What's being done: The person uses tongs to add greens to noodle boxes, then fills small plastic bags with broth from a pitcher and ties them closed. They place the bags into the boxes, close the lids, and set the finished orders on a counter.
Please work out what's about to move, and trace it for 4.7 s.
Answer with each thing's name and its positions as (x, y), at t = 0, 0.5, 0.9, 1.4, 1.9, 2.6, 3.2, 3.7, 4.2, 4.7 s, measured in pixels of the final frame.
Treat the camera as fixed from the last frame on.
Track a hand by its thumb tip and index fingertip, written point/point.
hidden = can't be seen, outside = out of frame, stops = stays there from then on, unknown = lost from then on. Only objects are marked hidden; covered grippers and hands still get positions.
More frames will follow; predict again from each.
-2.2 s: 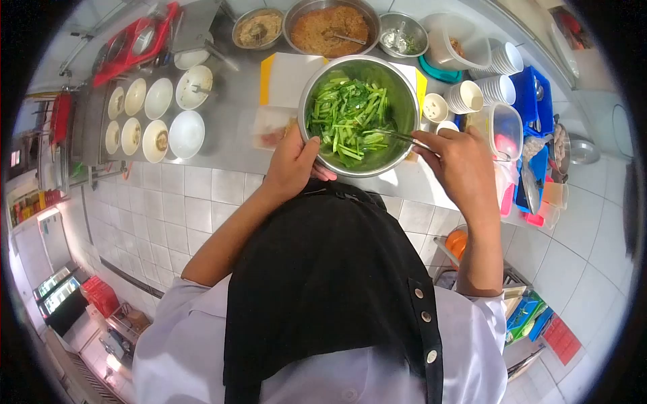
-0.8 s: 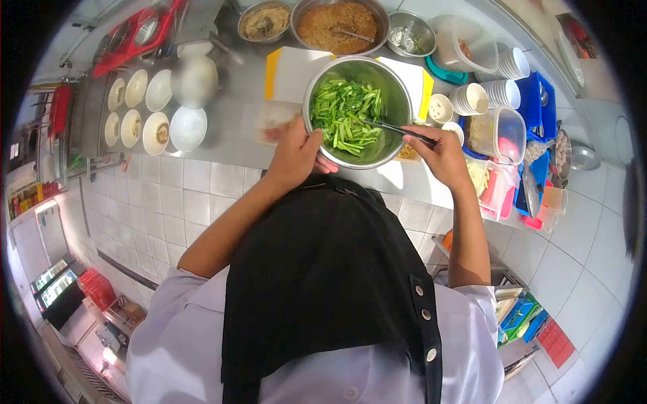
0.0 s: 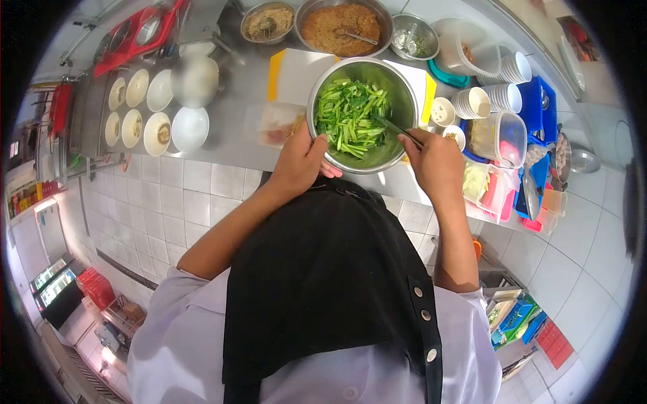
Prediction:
steel bowl of chopped greens: (362, 115) (322, 101) (321, 103) (324, 104) (335, 110) (363, 122) (362, 125) (366, 136) (357, 128) (360, 120)
metal tongs with black grip: (398, 130) (440, 140) (435, 142) (433, 141) (451, 138) (420, 131) (413, 121) (392, 122) (367, 142) (356, 142)
left hand: (325, 135)/(329, 117) (291, 125)/(297, 117) (289, 129)/(294, 122) (292, 132)/(295, 121) (297, 136)/(301, 126) (317, 142)/(324, 125) (317, 144)/(324, 128) (319, 151)/(327, 134) (306, 145)/(315, 133) (312, 142)/(319, 126)
right hand: (404, 139)/(413, 136) (446, 152)/(451, 146) (439, 149)/(443, 139) (437, 149)/(442, 144) (451, 152)/(460, 143) (434, 147)/(437, 131) (427, 136)/(425, 121) (410, 132)/(402, 113) (390, 153)/(386, 138) (369, 154)/(373, 143)

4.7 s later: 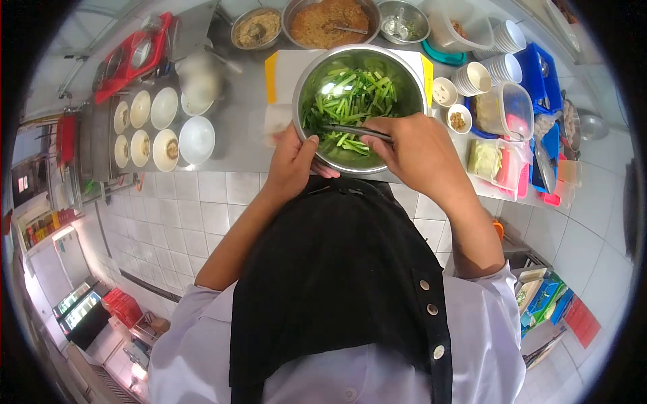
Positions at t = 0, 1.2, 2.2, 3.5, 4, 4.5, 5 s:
steel bowl of chopped greens: (359, 109) (353, 101) (364, 104) (333, 102) (334, 104) (331, 106) (342, 109)
metal tongs with black grip: (356, 130) (428, 117) (410, 115) (443, 131) (442, 140) (435, 127) (403, 119)
left hand: (314, 137)/(319, 120) (319, 127)/(322, 114) (326, 125)/(331, 108) (299, 126)/(304, 119) (300, 127)/(304, 119) (299, 132)/(303, 122) (306, 136)/(309, 121)
right hand: (371, 140)/(374, 130) (439, 132)/(436, 121) (425, 128)/(420, 110) (444, 136)/(447, 129) (442, 145)/(446, 137) (434, 135)/(437, 127) (415, 135)/(419, 116)

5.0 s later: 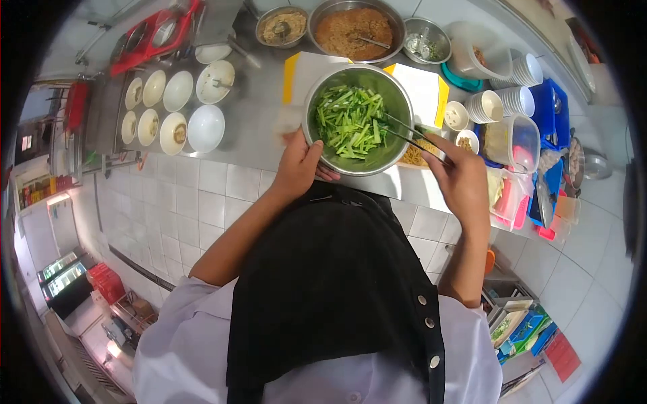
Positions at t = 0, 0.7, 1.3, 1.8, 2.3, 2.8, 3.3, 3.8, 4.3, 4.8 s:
steel bowl of chopped greens: (358, 119) (367, 122) (370, 120) (378, 118) (389, 144) (393, 160) (393, 165) (390, 164) (392, 165) (397, 151)
metal tongs with black grip: (417, 138) (402, 125) (379, 144) (414, 135) (417, 197) (403, 202) (383, 207) (370, 184) (373, 175) (432, 204)
left hand: (320, 141)/(324, 127) (328, 146)/(332, 127) (330, 144)/(333, 126) (330, 132)/(339, 119) (341, 139)/(355, 130) (353, 143)/(370, 137) (355, 148)/(370, 143) (349, 152)/(371, 135) (352, 153)/(372, 138) (358, 140)/(372, 131)
right hand: (426, 156)/(432, 138) (410, 141)/(413, 124) (395, 159)/(396, 143) (421, 152)/(424, 136) (416, 205)/(424, 193) (402, 216)/(409, 210) (381, 222)/(393, 215) (385, 207)/(391, 191) (390, 197)/(388, 179) (430, 218)/(436, 209)

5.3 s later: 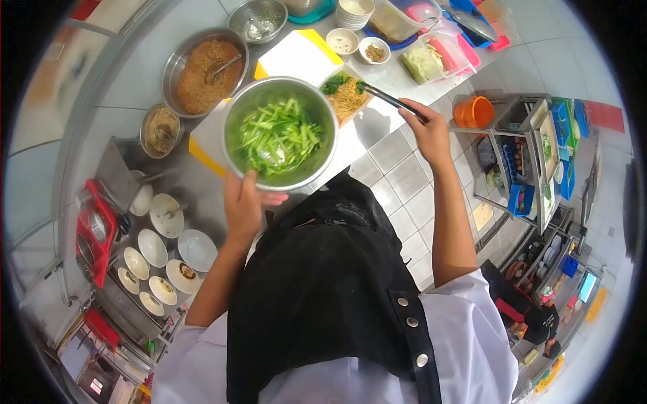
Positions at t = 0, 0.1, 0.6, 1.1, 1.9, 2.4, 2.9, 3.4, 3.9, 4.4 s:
steel bowl of chopped greens: (280, 133) (265, 140) (246, 161) (248, 165) (255, 166) (274, 146) (278, 153) (195, 200) (114, 191) (99, 184)
metal tongs with black grip: (390, 100) (376, 93) (368, 94) (360, 84) (364, 82) (371, 81) (370, 83) (314, 76) hidden hidden
left hand: (251, 170)/(253, 158) (239, 180)/(242, 168) (230, 201)/(234, 193) (234, 202)/(236, 190) (243, 203)/(241, 189) (253, 190)/(253, 177) (260, 201)/(258, 190) (205, 233)/(198, 219) (130, 209)/(127, 200) (108, 200)/(111, 189)
right hand: (401, 111)/(400, 103) (384, 105)/(386, 94) (369, 99)/(369, 88) (361, 90)/(364, 78) (368, 89)/(370, 77) (373, 86)/(375, 79) (370, 89)/(371, 81) (341, 89)/(336, 72) (170, 255)/(145, 231) (240, 237)/(233, 209)

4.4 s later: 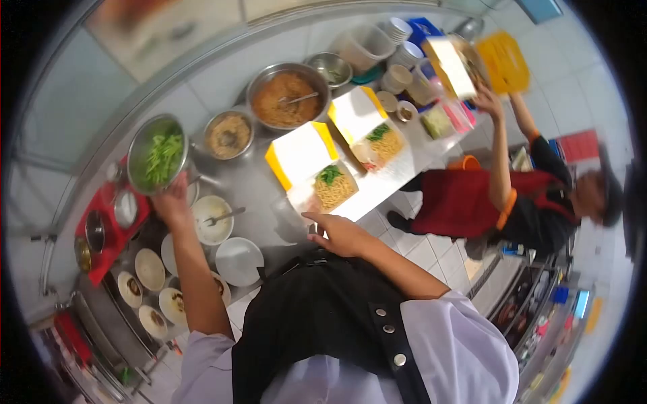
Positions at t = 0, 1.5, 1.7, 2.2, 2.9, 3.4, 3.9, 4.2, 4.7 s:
small clear plastic bag: hidden hidden hidden hidden (462, 88) (454, 80) (487, 81) (503, 106) (519, 134)
clear plastic liner sheet: (304, 200) (299, 208) (302, 210) (329, 184) (333, 189) stops
clear plastic liner sheet: (364, 155) (371, 153) (367, 154) (383, 146) stops
left hand: (156, 178)/(158, 171) (285, 206)/(268, 211) (287, 211)/(279, 222) (346, 173)/(341, 178) (374, 188)/(368, 200) (397, 189)/(397, 189) (456, 130)/(448, 121) (505, 115)/(478, 78) (523, 137)/(519, 135)
right hand: (311, 238)/(306, 213) (379, 158)/(389, 150) (370, 160)/(378, 152) (397, 136)/(400, 137) (465, 92)/(461, 93) (449, 78)/(449, 80) (489, 69)/(490, 79) (511, 107)/(514, 117) (521, 125)/(519, 122)

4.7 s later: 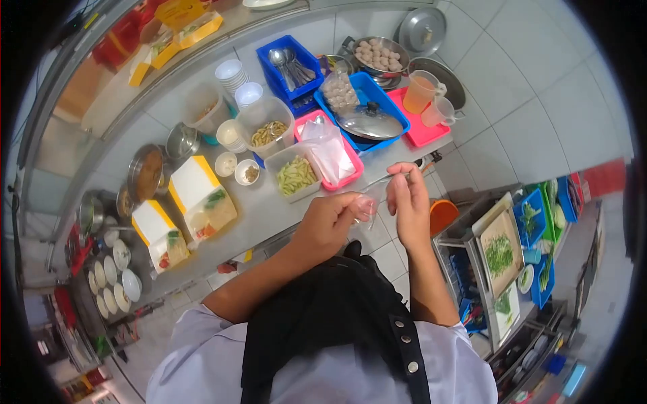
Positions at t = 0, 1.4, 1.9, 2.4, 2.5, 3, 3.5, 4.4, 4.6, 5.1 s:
small clear plastic bag: (370, 202) (313, 191) (307, 191) (347, 180) (364, 170) (429, 149) (432, 147) (432, 160) (432, 161) (426, 112)
small clear plastic pitcher: (438, 112) (438, 112) (438, 112) (438, 112) (438, 112) (440, 110) (468, 91) (430, 92) (431, 92) (461, 78)
left hand: (367, 212)/(369, 204) (308, 196)/(303, 181) (291, 197)/(286, 184) (342, 188)/(339, 181) (356, 178)/(351, 166) (421, 151)/(430, 134) (428, 145)/(428, 139) (426, 159)/(424, 155) (425, 159)/(424, 157) (420, 110)/(417, 109)
right hand: (389, 179)/(392, 171) (323, 186)/(319, 188) (325, 188)/(316, 171) (356, 186)/(341, 162) (378, 174)/(365, 149) (449, 122)/(448, 123) (481, 104)/(475, 111) (426, 102)/(426, 104) (426, 104)/(426, 105) (471, 83)/(470, 89)

